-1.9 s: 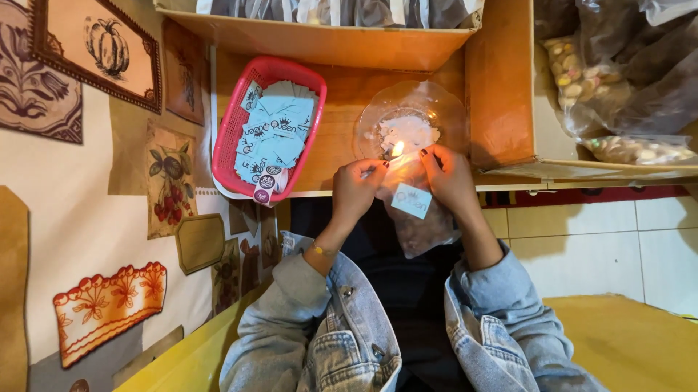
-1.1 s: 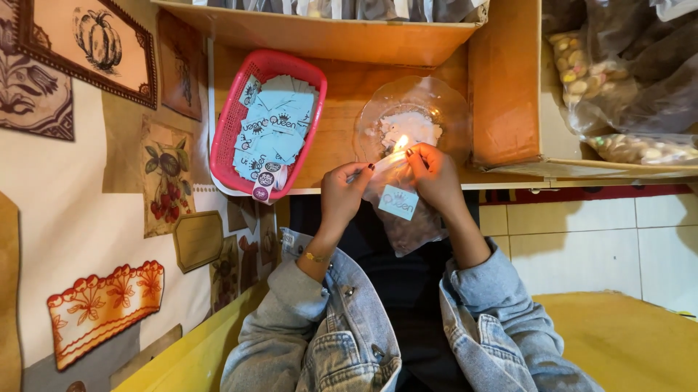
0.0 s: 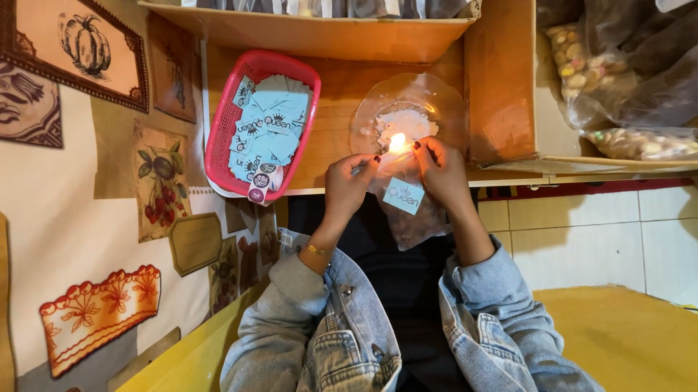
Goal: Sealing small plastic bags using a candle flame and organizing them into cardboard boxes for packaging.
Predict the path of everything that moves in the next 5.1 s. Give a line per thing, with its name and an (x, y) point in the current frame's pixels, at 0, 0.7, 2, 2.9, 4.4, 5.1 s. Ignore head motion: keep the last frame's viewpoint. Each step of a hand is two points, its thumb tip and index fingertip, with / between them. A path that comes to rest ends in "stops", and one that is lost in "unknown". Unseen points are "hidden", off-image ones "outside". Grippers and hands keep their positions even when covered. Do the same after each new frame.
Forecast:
small plastic snack bag with blue Queen label: (408, 203) (399, 208) (403, 208) (397, 225) (400, 231) (397, 212)
left hand: (377, 160)/(379, 159) (365, 170)/(367, 168) (367, 170)/(372, 169) (392, 226)/(385, 231) (400, 234)/(397, 234) (392, 205)/(382, 215)
right hand: (419, 147)/(413, 156) (405, 153)/(403, 166) (412, 155)/(407, 166) (423, 211)/(423, 209) (410, 262)/(447, 177) (423, 213)/(442, 178)

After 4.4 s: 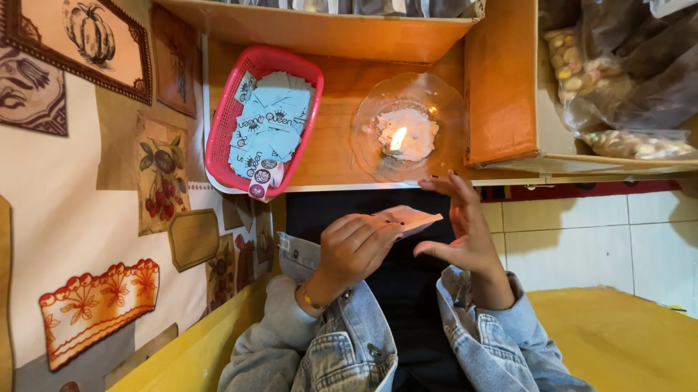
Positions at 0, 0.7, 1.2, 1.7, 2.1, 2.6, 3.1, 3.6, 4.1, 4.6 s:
small plastic snack bag with blue Queen label: (404, 221) (399, 205) (397, 190) (396, 183) (408, 186) (400, 184) (397, 186) (408, 184) (401, 178) (406, 185)
left hand: (404, 223)/(401, 224) (395, 197)/(385, 207) (373, 161)/(384, 156) (366, 148)/(364, 140) (379, 153)/(371, 149) (370, 154)/(361, 154) (366, 158)/(356, 161) (383, 148)/(372, 150) (378, 170)/(370, 172) (386, 189)/(382, 193)
right hand: (412, 253)/(450, 170) (423, 207)/(443, 173) (420, 156)/(413, 164) (420, 146)/(414, 157) (435, 149)/(428, 154) (424, 145)/(417, 155) (419, 146)/(413, 158) (438, 146)/(431, 150) (430, 157)/(426, 146) (422, 182)/(432, 147)

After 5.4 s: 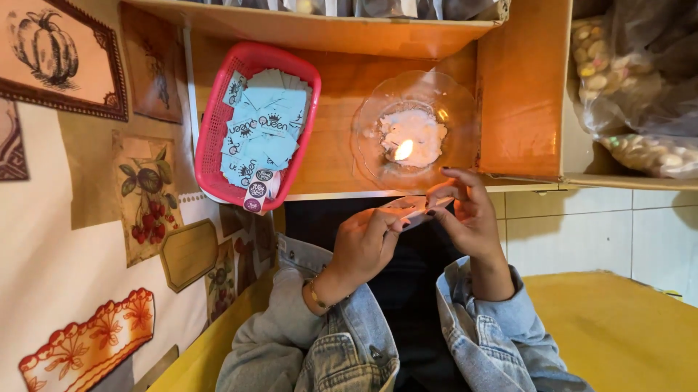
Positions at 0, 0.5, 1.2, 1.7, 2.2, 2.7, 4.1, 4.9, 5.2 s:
small plastic snack bag with blue Queen label: (410, 211) (413, 205) (414, 202) (402, 203) (400, 205) (409, 207) (401, 201) stops
left hand: (401, 218)/(397, 229) (404, 211)/(398, 220) (391, 198)/(385, 200) (376, 178)/(374, 180) (373, 161)/(375, 160) (385, 159)/(382, 151) (373, 155)/(355, 154) (365, 156)/(345, 156) (367, 155)/(347, 156)
right hand: (428, 213)/(447, 168) (424, 208)/(430, 206) (420, 203)/(427, 181) (421, 178)/(421, 179) (424, 168)/(420, 171) (440, 170)/(435, 174) (429, 160)/(422, 171) stops

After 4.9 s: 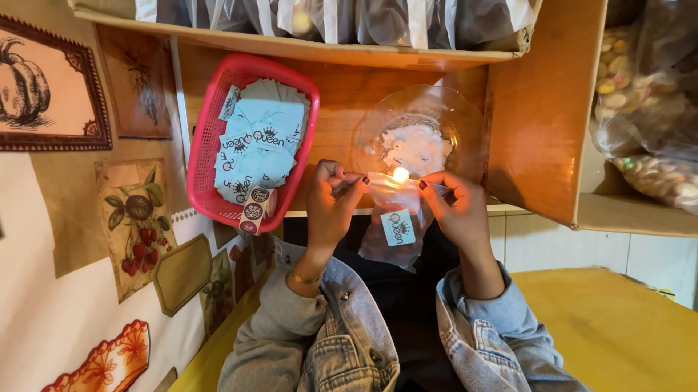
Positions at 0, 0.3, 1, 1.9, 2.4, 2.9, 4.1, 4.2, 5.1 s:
small plastic snack bag with blue Queen label: (395, 224) (396, 224) (406, 227) (410, 231) (413, 233) (408, 229) (403, 250) (405, 265) (402, 262)
left hand: (365, 180)/(344, 179) (368, 178)/(346, 179) (385, 181)/(363, 177) (391, 181)/(366, 174) (398, 183)/(371, 176) (388, 178)/(360, 175) (362, 226)/(362, 223) (367, 245)/(366, 234) (386, 269)/(391, 273)
right hand: (425, 184)/(417, 189) (427, 184)/(422, 192) (441, 189)/(436, 192) (449, 197)/(447, 195) (453, 200)/(451, 198) (446, 195)/(442, 195) (435, 233)/(429, 236) (438, 247)/(431, 249) (418, 264)/(420, 263)

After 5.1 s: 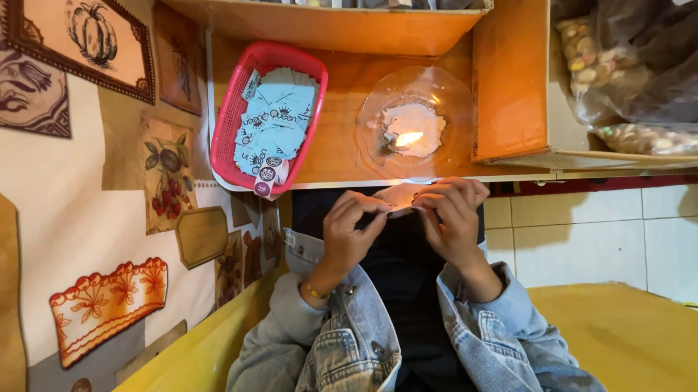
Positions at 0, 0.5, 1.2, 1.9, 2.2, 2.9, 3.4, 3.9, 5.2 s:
small plastic snack bag with blue Queen label: (400, 199) (400, 204) (406, 206) (400, 207) (402, 209) (400, 213) (407, 214) outside outside
clear glass dish with melted white candle: (414, 124) (414, 124) (414, 124) (414, 124) (414, 124) (414, 124) (414, 124) (414, 124) (411, 176)
left hand: (386, 206)/(390, 205) (391, 207)/(388, 211) (393, 213)/(389, 213) (394, 214)/(384, 215) (395, 218)/(382, 217) (395, 223)/(381, 225) (390, 217)/(388, 219) outside (292, 210)/(287, 197)
right hand: (415, 201)/(417, 202) (410, 211)/(422, 205) (403, 225)/(416, 207) (405, 220)/(405, 216) (406, 223)/(419, 201) (392, 245)/(408, 216) (438, 218)/(438, 204) (445, 179)/(434, 182) (479, 222)/(459, 214)

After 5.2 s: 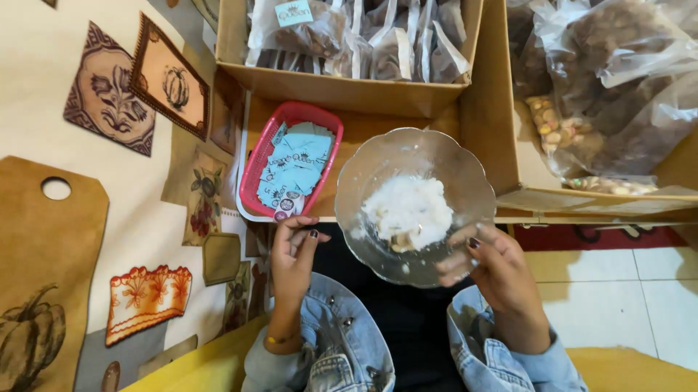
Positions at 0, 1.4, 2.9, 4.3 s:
clear glass dish with melted white candle: (413, 207) (416, 239) (398, 225) (375, 215)
left hand: (311, 233)/(308, 222) (369, 241)/(377, 221) (352, 238)/(357, 216) (328, 231)/(332, 209)
right hand: (470, 245)/(454, 239) outside outside (492, 346)/(454, 340)

